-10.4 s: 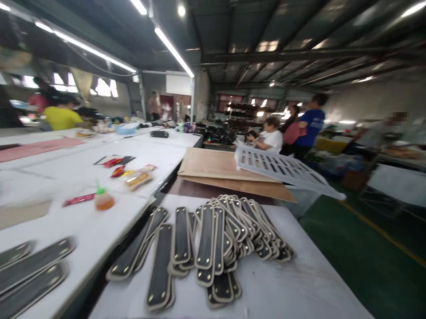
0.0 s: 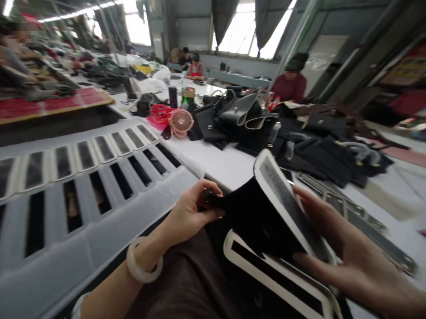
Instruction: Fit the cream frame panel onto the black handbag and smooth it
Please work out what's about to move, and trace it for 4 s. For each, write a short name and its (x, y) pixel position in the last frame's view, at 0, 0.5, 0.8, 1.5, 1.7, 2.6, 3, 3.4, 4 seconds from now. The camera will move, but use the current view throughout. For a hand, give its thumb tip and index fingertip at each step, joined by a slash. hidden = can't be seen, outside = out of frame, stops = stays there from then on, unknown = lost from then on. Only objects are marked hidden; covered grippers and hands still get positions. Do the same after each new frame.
black handbag with cream base rim: (273, 282) (273, 282) (273, 282) (254, 285) (254, 286) (257, 285) (258, 281) (258, 280) (260, 288)
cream frame panel with black lining: (273, 208) (316, 257) (302, 266) (264, 262) (268, 267) (268, 275) (268, 266) (268, 263) (269, 267)
left hand: (224, 214)/(219, 195) (259, 236)/(256, 227) (249, 247)/(250, 246) (222, 229)/(230, 236) (227, 229)/(239, 238) (229, 230)/(240, 242) (229, 228)/(241, 239) (229, 229)/(242, 241) (227, 230)/(237, 235)
right hand: (300, 249)/(304, 194) (341, 303)/(350, 247) (344, 313)/(322, 250) (312, 307)/(271, 256) (315, 314)/(274, 261) outside/(273, 273) (284, 291)/(269, 268) (280, 280)/(263, 254) (283, 284)/(260, 259)

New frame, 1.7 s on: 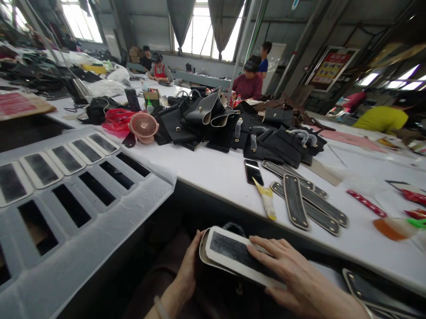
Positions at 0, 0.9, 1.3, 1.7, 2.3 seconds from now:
right hand: (280, 285)/(245, 249) (289, 300)/(245, 260) (254, 275)/(243, 256) (252, 265)/(236, 245) (254, 268)/(233, 251)

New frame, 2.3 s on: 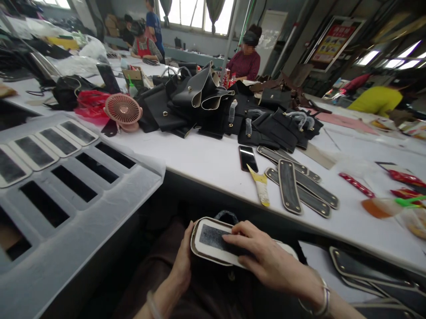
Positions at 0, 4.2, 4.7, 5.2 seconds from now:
black handbag with cream base rim: (230, 266) (246, 242) (233, 245) (246, 257)
cream frame panel with black lining: (233, 246) (258, 248) (243, 252) (251, 264)
left hand: (193, 222)/(206, 223) (284, 295)/(291, 267) (282, 288)/(293, 277) (286, 249)/(301, 256)
right hand: (246, 258)/(225, 242) (276, 249)/(255, 244) (267, 248)/(255, 252) unknown

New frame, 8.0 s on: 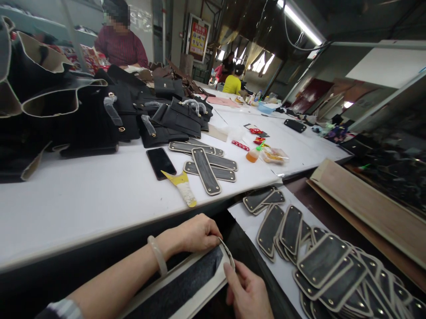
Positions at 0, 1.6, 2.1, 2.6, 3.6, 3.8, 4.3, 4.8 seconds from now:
black handbag with cream base rim: (180, 285) (179, 281) (170, 287) (182, 287) (180, 298) (176, 301) (179, 297) (180, 293)
cream frame panel with black lining: (181, 287) (180, 289) (173, 300) (184, 296) (180, 305) (177, 308) (180, 304) (182, 298)
left hand: (216, 243)/(224, 248) (183, 239)/(188, 243) unknown
right hand: (225, 262)/(218, 261) (225, 242)/(211, 240) (224, 247)/(211, 239) (221, 249)/(215, 233) outside outside outside outside

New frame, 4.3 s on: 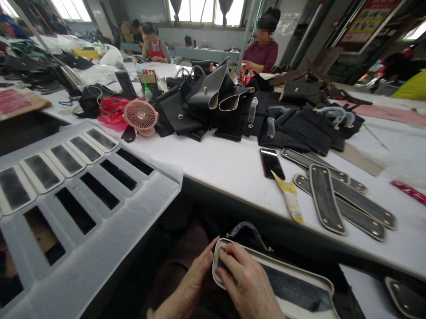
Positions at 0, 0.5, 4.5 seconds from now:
left hand: (211, 251)/(220, 240) (217, 252)/(223, 244) (294, 273)/(310, 274)

